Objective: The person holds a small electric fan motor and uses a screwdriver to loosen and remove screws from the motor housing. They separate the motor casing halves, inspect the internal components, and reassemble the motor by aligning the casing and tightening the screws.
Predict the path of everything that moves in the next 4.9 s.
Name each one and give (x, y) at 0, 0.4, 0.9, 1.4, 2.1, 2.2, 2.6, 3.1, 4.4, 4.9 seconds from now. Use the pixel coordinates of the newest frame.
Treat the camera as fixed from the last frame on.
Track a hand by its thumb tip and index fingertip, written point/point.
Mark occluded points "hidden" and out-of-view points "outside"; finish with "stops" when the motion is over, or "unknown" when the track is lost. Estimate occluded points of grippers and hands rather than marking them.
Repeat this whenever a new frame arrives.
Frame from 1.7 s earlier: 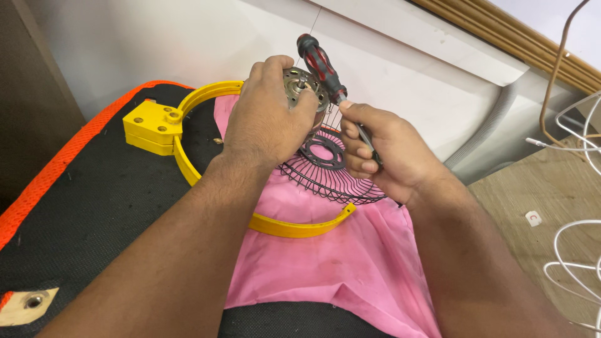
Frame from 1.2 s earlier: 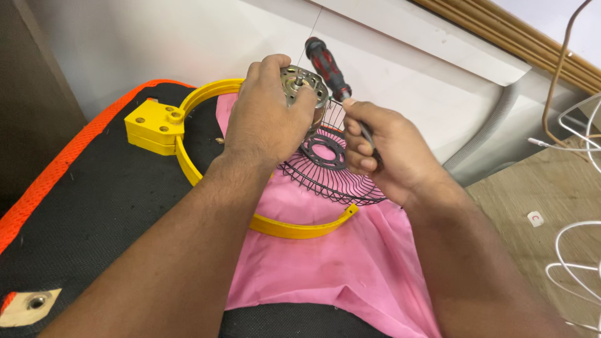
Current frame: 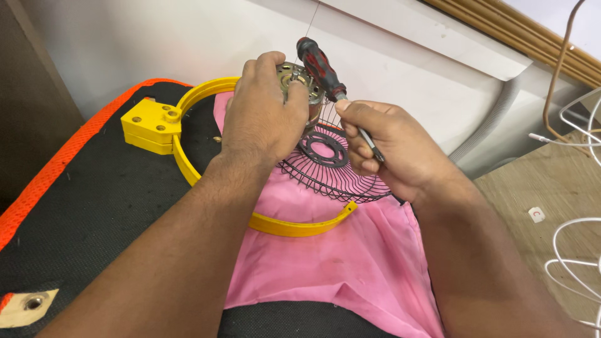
black and red screwdriver: (338, 96) (339, 95) (333, 91) (351, 75) (342, 102) (345, 93) (342, 94) (364, 72) (354, 75) (351, 102)
left hand: (296, 86)/(275, 58) (294, 84)/(275, 57) (295, 88)/(277, 56) (294, 85)/(274, 57) (292, 85)/(275, 56) (293, 84)/(274, 55) (294, 85)/(275, 56) (295, 88)/(275, 58) (291, 84)/(270, 58) (285, 79)/(266, 55)
right hand: (340, 102)/(351, 131) (339, 102)/(352, 133) (338, 98)/(355, 133) (351, 93)/(365, 131) (340, 111)/(360, 145) (345, 104)/(370, 140) (348, 97)/(364, 138) (375, 85)/(385, 129) (363, 93)/(374, 134) (358, 111)/(380, 139)

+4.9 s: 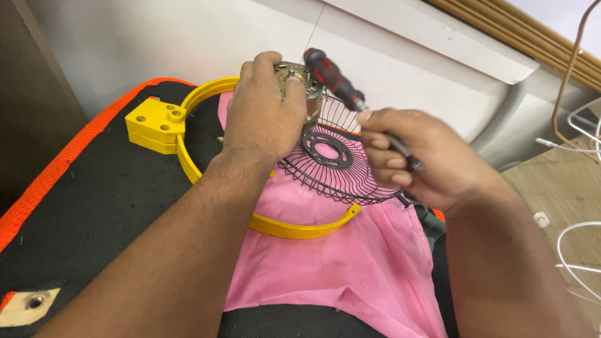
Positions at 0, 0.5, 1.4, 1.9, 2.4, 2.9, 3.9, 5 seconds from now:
metal fan motor: (298, 90) (297, 91) (298, 90) (298, 93) (299, 93) (302, 95) (324, 116) (335, 121)
black and red screwdriver: (358, 104) (393, 66) (394, 59) (360, 110) (323, 137) (319, 142) hidden hidden
left hand: (291, 81)/(272, 56) (291, 82)/(270, 59) (292, 82)/(272, 59) (295, 81)/(303, 72) (294, 86)/(301, 73) (320, 109)/(305, 78) (327, 137)/(331, 97) (326, 142)/(334, 101)
right hand: (364, 113)/(386, 142) (406, 77)/(422, 122) (402, 74)/(415, 124) (353, 108)/(349, 138) (325, 137)/(325, 164) (313, 144)/(315, 165) (339, 112)/(313, 118) (325, 124)/(304, 141)

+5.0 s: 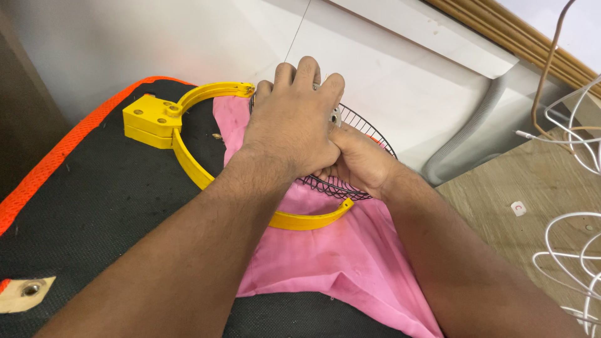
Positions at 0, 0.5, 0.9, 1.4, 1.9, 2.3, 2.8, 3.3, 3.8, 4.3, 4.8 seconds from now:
metal fan motor: (331, 115) (333, 116) (330, 112) (302, 99) (285, 85) (241, 59) (214, 42) (265, 69) (317, 107) (312, 103) (298, 105)
black and red screwdriver: hidden hidden hidden hidden hidden (284, 113) (287, 118) (322, 126) (356, 118) (381, 81) (393, 80)
left hand: (322, 136)/(330, 95) (316, 141)/(328, 97) (317, 135)/(327, 89) (323, 138)/(278, 54) (313, 110)/(264, 48) (249, 18)/(203, 24) (146, 11)/(229, 22) (238, 17)/(272, 54) (342, 112)/(314, 76) (336, 114)/(315, 72) (318, 107)/(307, 69)
right hand: (320, 119)/(300, 135) (323, 117)/(297, 130) (321, 119)/(300, 134) (302, 140)/(299, 147) (287, 129)/(285, 135) (279, 98)/(287, 130) (278, 133)/(292, 150) (324, 124)/(320, 135) (359, 118)/(358, 126) (374, 95)/(359, 105) (373, 85)/(360, 91)

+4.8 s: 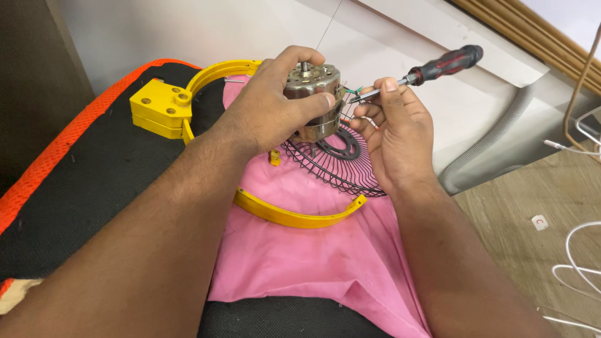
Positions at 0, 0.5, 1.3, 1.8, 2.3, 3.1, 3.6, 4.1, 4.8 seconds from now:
black and red screwdriver: (416, 76) (419, 53) (399, 29) (365, 6) (369, 15) (357, 13) (366, 13) (373, 14) (367, 13)
left hand: (334, 102)/(324, 61) (318, 105)/(316, 69) (336, 133)/(325, 61) (333, 131)/(323, 63) (336, 101)/(332, 80) (335, 119)/(331, 70) (341, 129)/(330, 71) (333, 134)/(330, 64) (336, 131)/(332, 66)
right hand: (395, 81)/(379, 87) (378, 74)/(364, 81) (364, 65)/(355, 71) (350, 49)/(337, 61) (348, 52)/(335, 65) (347, 46)/(337, 61) (354, 44)/(342, 61) (360, 42)/(346, 60) (354, 43)/(344, 61)

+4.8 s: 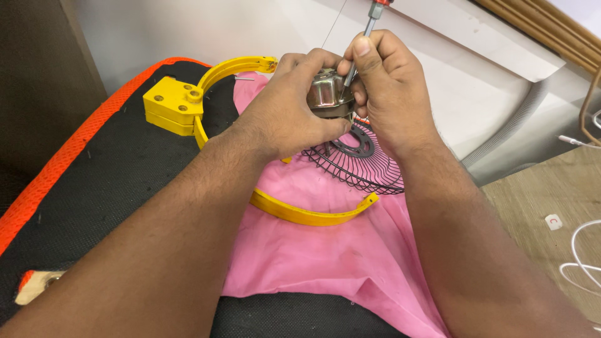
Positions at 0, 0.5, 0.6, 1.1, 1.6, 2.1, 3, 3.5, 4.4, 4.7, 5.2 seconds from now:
metal fan motor: (330, 99) (328, 98) (329, 97) (329, 97) (328, 97) (329, 97) (332, 94) (333, 97) (357, 100) (368, 89) (371, 89)
black and red screwdriver: (376, 10) (369, 3) (374, 2) (354, 1) (374, 7) (370, 9) (394, 25) (409, 58) (410, 79) (402, 88) (363, 147)
black wire fan grille: (353, 144) (353, 144) (353, 144) (353, 144) (353, 144) (353, 144) (353, 144) (353, 144) (353, 144) (376, 132) (373, 140)
left hand: (344, 130)/(340, 64) (340, 131)/(336, 60) (340, 132)/(338, 59) (346, 131)/(337, 46) (341, 130)/(335, 62) (344, 130)/(335, 55) (347, 126)/(342, 61) (365, 97)/(329, 29) (371, 133)/(364, 52) (386, 124)/(369, 47) (389, 118)/(365, 53)
right hand: (362, 42)/(352, 60) (355, 44)/(345, 58) (356, 47)/(343, 59) (343, 50)/(337, 59) (347, 56)/(351, 59) (354, 56)/(338, 55) (374, 50)/(358, 59) (389, 77)/(373, 84) (391, 98)/(376, 102) (380, 111)/(363, 108) (364, 120)/(346, 112)

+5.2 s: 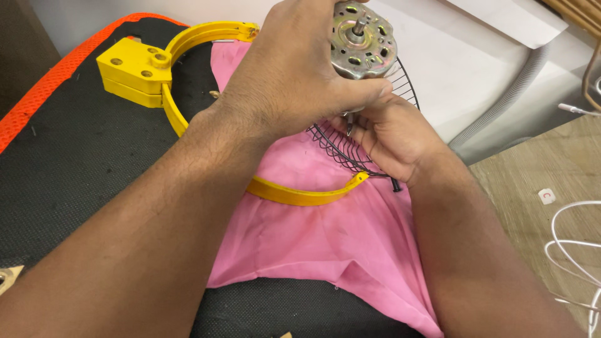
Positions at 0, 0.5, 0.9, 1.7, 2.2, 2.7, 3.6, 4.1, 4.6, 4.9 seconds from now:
metal fan motor: (360, 53) (327, 70) (319, 65) (358, 73) (348, 82) (348, 82) (380, 102) (354, 47) (341, 76) (337, 67)
black and red screwdriver: (350, 122) (341, 126) (335, 122) hidden hidden hidden hidden hidden hidden hidden
black wire fan grille: (362, 113) (343, 126) (340, 122) stops
left hand: (379, 88)/(354, 7) (355, 77)/outside (353, 62)/outside (383, 101)/(357, 6) (388, 94)/outside (376, 83)/(330, 34) (372, 164)/(361, 72) (384, 80)/(311, 24) (341, 120)/(319, 39) (342, 118)/(314, 30)
right hand: (353, 92)/(332, 83) (343, 110)/(323, 114) (356, 97)/(350, 112) (354, 95)/(328, 105) (362, 110)/(334, 119) (368, 94)/(335, 99) (363, 88)/(340, 93) (356, 86)/(330, 96) (359, 86)/(329, 92) (355, 99)/(336, 112)

